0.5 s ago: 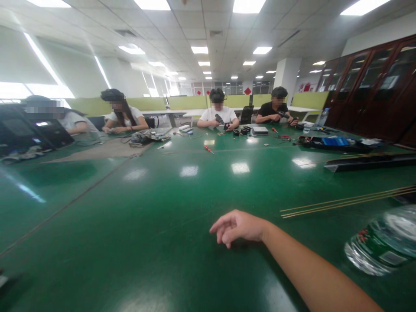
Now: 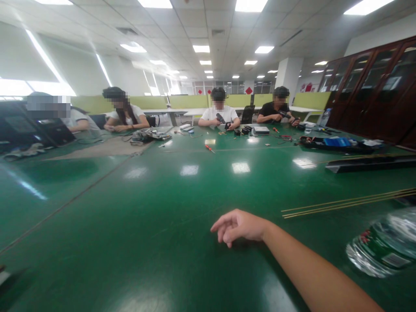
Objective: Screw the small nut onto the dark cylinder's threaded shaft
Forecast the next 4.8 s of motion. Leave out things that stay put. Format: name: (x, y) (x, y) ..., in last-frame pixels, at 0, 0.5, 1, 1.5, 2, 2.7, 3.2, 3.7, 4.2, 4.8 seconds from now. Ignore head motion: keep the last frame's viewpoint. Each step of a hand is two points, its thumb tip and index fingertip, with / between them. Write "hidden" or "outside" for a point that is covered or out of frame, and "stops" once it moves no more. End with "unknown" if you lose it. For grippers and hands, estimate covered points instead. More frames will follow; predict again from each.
small metal nut: hidden hidden (230, 212) (222, 215) stops
right hand: (223, 243)/(212, 234) (224, 224)/(219, 216) (232, 219)/(224, 206) (227, 222)/(223, 213) (225, 221)/(222, 217) (224, 220)/(222, 218) stops

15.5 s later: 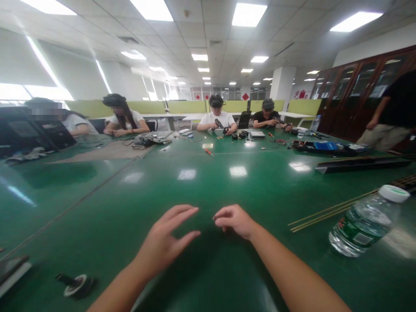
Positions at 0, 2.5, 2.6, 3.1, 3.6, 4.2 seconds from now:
dark cylinder with silver collar and threaded shaft: (76, 285) (150, 209) (184, 198) (210, 212) (212, 212) (213, 214)
small metal nut: hidden hidden hidden (228, 213) (219, 216) (220, 217)
left hand: (196, 235)/(199, 214) (170, 209)/(165, 203) (188, 207)/(186, 198) (212, 217)/(213, 211) (213, 220)/(214, 213) (215, 221)/(216, 216)
right hand: (215, 223)/(215, 220) (224, 212)/(222, 209) (229, 206)/(227, 204) (227, 222)/(221, 209) (222, 222)/(219, 216) (221, 220)/(221, 220)

